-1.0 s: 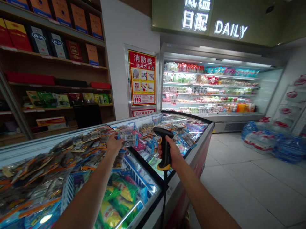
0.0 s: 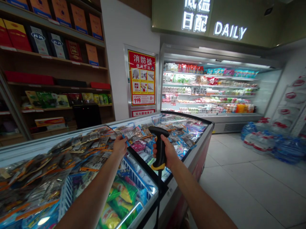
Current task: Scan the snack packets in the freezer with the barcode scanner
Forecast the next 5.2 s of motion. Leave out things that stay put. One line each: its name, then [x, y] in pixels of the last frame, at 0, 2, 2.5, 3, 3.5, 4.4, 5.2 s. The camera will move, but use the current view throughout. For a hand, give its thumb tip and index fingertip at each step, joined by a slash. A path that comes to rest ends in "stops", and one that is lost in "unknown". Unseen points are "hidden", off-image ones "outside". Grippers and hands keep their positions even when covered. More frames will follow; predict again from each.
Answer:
black and yellow barcode scanner: [160, 148] [167, 147] [166, 148] [163, 149] [159, 154] [181, 145] [165, 150]
clear snack packet with orange edges: hidden [119, 144] [124, 148] [125, 138] [125, 136] [150, 130] hidden
left hand: [128, 137]/[126, 135] [123, 145]/[122, 143] [126, 146]/[120, 144] [124, 137]/[124, 136] [125, 135]/[124, 135] [155, 135]/[155, 126] [116, 164]/[125, 155]
right hand: [161, 135]/[157, 141] [167, 136]/[164, 142] [167, 137]/[163, 143] [163, 137]/[159, 144] [158, 140]/[154, 149] [181, 135]/[177, 140] [164, 138]/[161, 145]

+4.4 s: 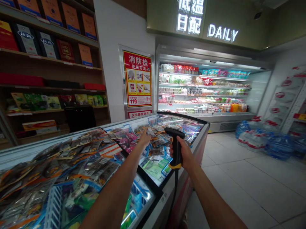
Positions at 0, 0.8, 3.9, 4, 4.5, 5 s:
black and yellow barcode scanner: [176, 148] [160, 153] [159, 157] [159, 157] [156, 157] [159, 153]
left hand: [150, 137]/[150, 128] [109, 170]/[118, 160] unknown
right hand: [176, 136]/[172, 142] [159, 141]/[156, 148] [156, 143]/[154, 151] [156, 143]/[153, 151] [154, 141]/[151, 150] [158, 139]/[153, 146]

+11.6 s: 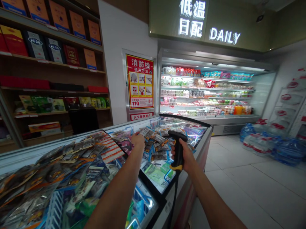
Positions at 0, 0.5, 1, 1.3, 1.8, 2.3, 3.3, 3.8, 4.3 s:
black and yellow barcode scanner: [178, 149] [175, 150] [165, 145] [159, 145] [156, 148] [166, 142] [164, 145] [168, 144] [161, 146]
clear snack packet with brown contents: hidden hidden hidden [122, 138] [124, 134] [141, 133] hidden hidden hidden
clear snack packet with white label: hidden hidden hidden hidden hidden hidden [135, 143] [134, 140] [132, 136]
right hand: [179, 139]/[176, 145] [175, 139]/[173, 145] [165, 135]/[161, 140] [159, 134]/[155, 139] [156, 135]/[151, 141] [166, 132]/[162, 137] [164, 135]/[160, 139] [168, 133]/[164, 138] [161, 133]/[156, 140]

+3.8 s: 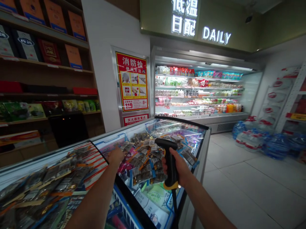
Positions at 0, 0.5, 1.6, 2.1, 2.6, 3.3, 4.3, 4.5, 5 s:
black and yellow barcode scanner: [170, 163] [161, 168] [165, 176] [180, 160] [178, 162] [158, 175] [156, 182] [156, 181] [163, 174]
clear snack packet with white label: [127, 152] [125, 150] [133, 157] hidden hidden hidden hidden hidden hidden
clear snack packet with orange edges: hidden hidden hidden hidden hidden hidden [115, 159] [119, 160] [123, 159]
right hand: [169, 148]/[164, 154] [161, 150]/[155, 160] [164, 154]/[157, 164] [180, 146]/[176, 153] [177, 148]/[174, 154] [157, 157]/[152, 166] [154, 162]/[148, 173] [154, 160]/[148, 172] [163, 157]/[157, 166]

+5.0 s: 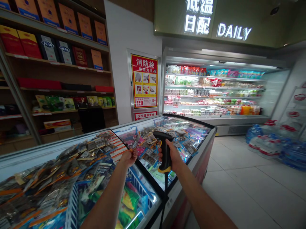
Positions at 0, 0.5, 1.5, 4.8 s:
black and yellow barcode scanner: [165, 151] [176, 147] [166, 150] [170, 149]
right hand: [166, 140]/[161, 145] [177, 137]/[175, 141] [165, 139]/[162, 144] [170, 138]/[168, 144]

